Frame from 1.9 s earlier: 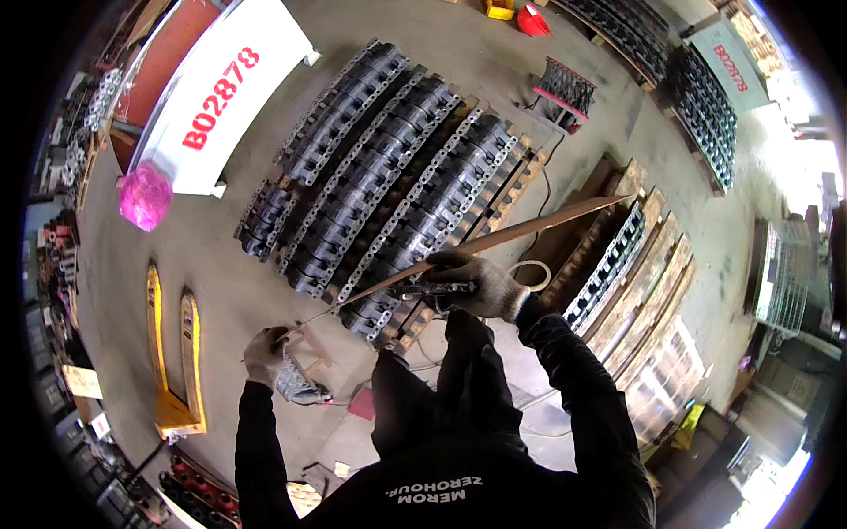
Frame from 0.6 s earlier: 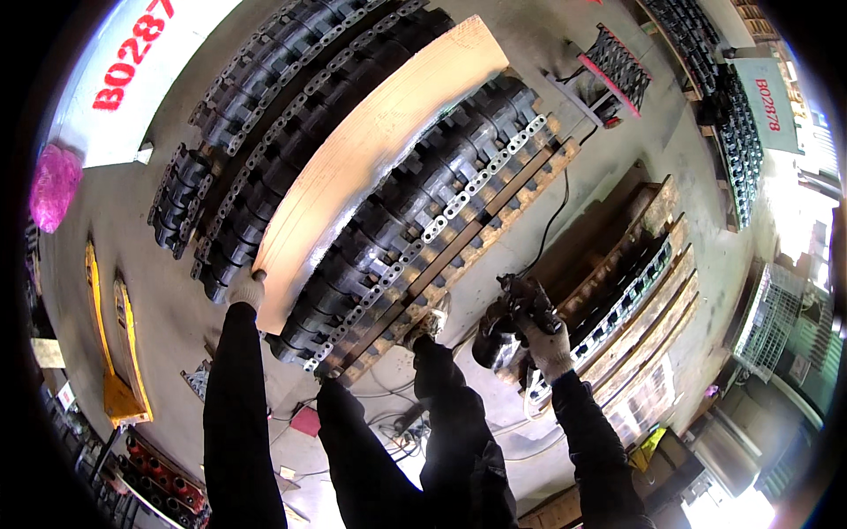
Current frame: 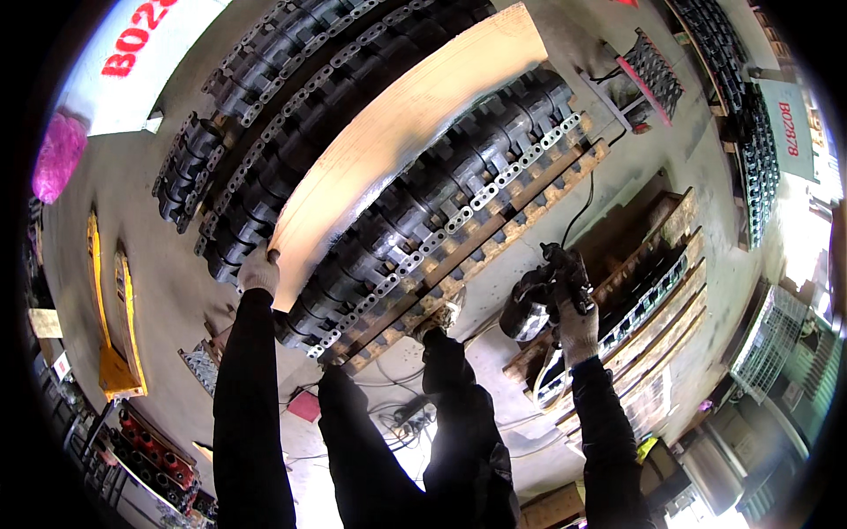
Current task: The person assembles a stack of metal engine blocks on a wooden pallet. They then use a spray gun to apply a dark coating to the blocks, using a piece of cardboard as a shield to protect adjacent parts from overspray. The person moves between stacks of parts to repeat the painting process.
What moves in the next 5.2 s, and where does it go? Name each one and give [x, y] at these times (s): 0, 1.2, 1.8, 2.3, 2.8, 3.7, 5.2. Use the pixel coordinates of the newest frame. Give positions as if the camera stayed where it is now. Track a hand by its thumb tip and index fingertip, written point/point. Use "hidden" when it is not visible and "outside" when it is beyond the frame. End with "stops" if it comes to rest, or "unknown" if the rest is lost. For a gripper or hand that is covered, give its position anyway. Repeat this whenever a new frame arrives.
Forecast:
black paint spray gun: [549, 291] [592, 177] [587, 185] [594, 195] [588, 212] [579, 223] [540, 303]
left hand: [274, 252]/[267, 241] [274, 249]/[271, 239] [273, 246]/[269, 236] [275, 248]/[271, 239] [273, 245]/[269, 239] [274, 244]/[270, 237] [283, 234]/[282, 226]
right hand: [557, 289]/[557, 276] [599, 168]/[598, 167] [594, 175]/[597, 173] [598, 193]/[601, 186] [594, 205]/[599, 196] [581, 223]/[582, 214] [540, 307]/[549, 291]

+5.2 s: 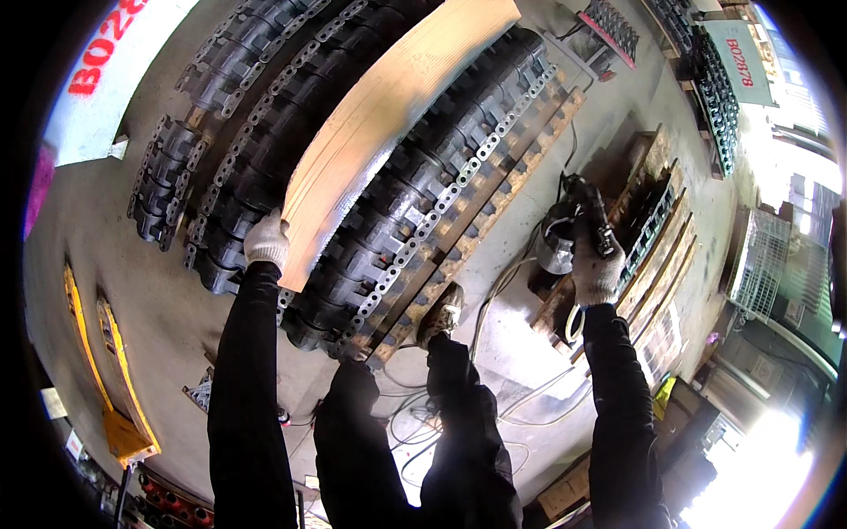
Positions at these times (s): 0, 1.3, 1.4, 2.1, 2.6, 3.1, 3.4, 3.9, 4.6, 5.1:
long cardboard strip: [373, 116] [182, 146] [177, 148] [210, 82] [633, 144] [741, 317] [736, 299] [746, 374] [681, 478] [623, 506]
black paint spray gun: [574, 225] [558, 511] [554, 515] outside outside outside outside outside outside outside
left hand: [281, 224]/[277, 217] [142, 350]/[136, 334] [140, 352]/[134, 336] [123, 370]/[110, 341] [191, 477]/[153, 440] [610, 434]/[610, 404] [666, 359]/[675, 317] [722, 361]/[730, 346] [693, 448]/[696, 446] [645, 487]/[646, 486]
right hand: [576, 228]/[579, 211] [564, 521]/[551, 519] [563, 525]/[550, 523] outside outside outside outside outside outside outside

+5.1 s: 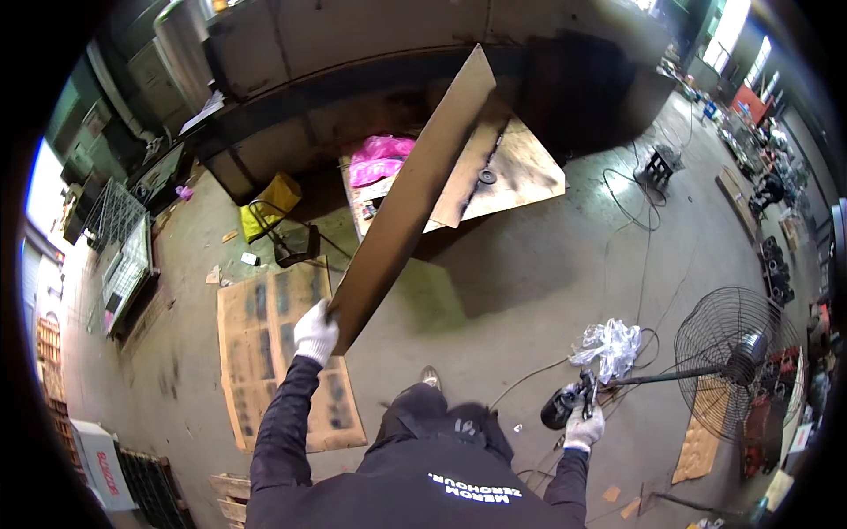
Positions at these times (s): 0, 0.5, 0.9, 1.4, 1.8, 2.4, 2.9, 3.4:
long cardboard strip: [410, 201] [475, 163] [470, 173] [477, 181] stops
black paint spray gun: [570, 399] [566, 262] [539, 164] [533, 156] stops
left hand: [333, 313]/[329, 302] [427, 211]/[418, 204] [436, 204]/[426, 200] [422, 227]/[414, 223] [383, 248]/[375, 252] [360, 215]/[355, 224] [364, 222]/[366, 224] [364, 219]/[365, 222]
right hand: [581, 400]/[589, 403] [576, 266]/[584, 273] [548, 176]/[548, 181] [543, 170]/[544, 174] [534, 215]/[548, 214] [406, 234]/[409, 234] [390, 228]/[393, 231] [374, 229]/[370, 232]

